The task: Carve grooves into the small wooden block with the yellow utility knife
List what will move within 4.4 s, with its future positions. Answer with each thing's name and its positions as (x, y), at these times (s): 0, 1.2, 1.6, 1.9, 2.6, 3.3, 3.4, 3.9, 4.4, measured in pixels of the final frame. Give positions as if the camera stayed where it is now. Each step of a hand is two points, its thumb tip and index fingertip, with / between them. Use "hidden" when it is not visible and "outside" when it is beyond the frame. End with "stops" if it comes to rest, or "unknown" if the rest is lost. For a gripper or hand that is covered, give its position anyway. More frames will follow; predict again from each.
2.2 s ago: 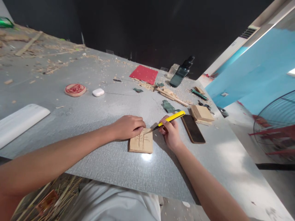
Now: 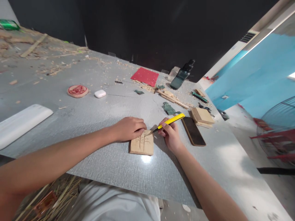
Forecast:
yellow utility knife: (166, 123) (168, 122) (175, 121) (174, 120) (174, 120) (173, 120) (175, 121) (169, 125) (168, 126)
right hand: (161, 123)/(162, 126) (163, 122)/(165, 125) (175, 116)/(173, 121) (175, 116)/(173, 121) (175, 116)/(174, 121) (173, 116)/(171, 121) (170, 117)/(170, 122) (159, 124)/(163, 128) (158, 125)/(161, 128)

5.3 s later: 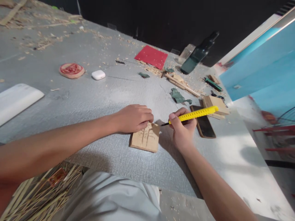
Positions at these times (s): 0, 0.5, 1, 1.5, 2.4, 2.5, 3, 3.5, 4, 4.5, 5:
yellow utility knife: (185, 117) (182, 117) (189, 121) (189, 120) (192, 123) (193, 119) (183, 116) (182, 116) (182, 117) (177, 114) (187, 114)
right hand: (169, 113)/(174, 120) (166, 114)/(172, 120) (169, 117)/(175, 122) (173, 116)/(177, 120) (170, 118)/(177, 123) (175, 115)/(181, 120) (169, 112)/(176, 119) (167, 113)/(173, 119) (167, 114)/(173, 118) (165, 113)/(170, 119) (177, 108)/(179, 117)

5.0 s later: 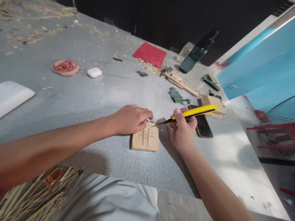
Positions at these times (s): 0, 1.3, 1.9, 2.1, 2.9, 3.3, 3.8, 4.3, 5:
yellow utility knife: (185, 114) (197, 110) (196, 111) (195, 112) (184, 113) stops
left hand: (145, 119)/(150, 121) (145, 127)/(152, 132) (145, 130)/(160, 130) (147, 132)/(147, 136) (147, 129)/(150, 135) (147, 129)/(148, 135) (147, 128)/(148, 135) (147, 128)/(147, 135) (148, 126)/(148, 132)
right hand: (175, 109)/(178, 118) (191, 101)/(185, 111) (190, 103)/(186, 112) (191, 104)/(187, 113) (172, 113)/(174, 113) (171, 113)/(173, 114) (169, 113)/(170, 113) (170, 112)/(172, 114) (171, 111)/(173, 115)

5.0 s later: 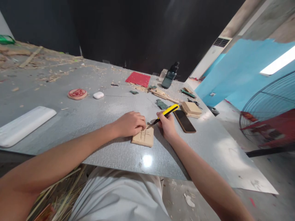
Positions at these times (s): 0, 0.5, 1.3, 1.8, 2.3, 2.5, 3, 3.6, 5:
small grooved wooden block: (143, 136) (143, 137) (144, 135) (144, 126) (145, 127) (144, 127) (144, 130) stops
left hand: (142, 126)/(143, 131) (143, 126)/(144, 130) (144, 150)/(146, 125) (143, 139)/(143, 119) (144, 139)/(145, 117) (144, 139)/(145, 117) (144, 142)/(145, 122) (145, 142)/(142, 123) (144, 143)/(142, 124)
right hand: (156, 113)/(159, 116) (156, 112)/(160, 116) (162, 109)/(166, 113) (160, 111)/(163, 115) (160, 112)/(163, 114) (159, 112)/(163, 114) (159, 112)/(162, 115) (156, 112)/(160, 116) unknown

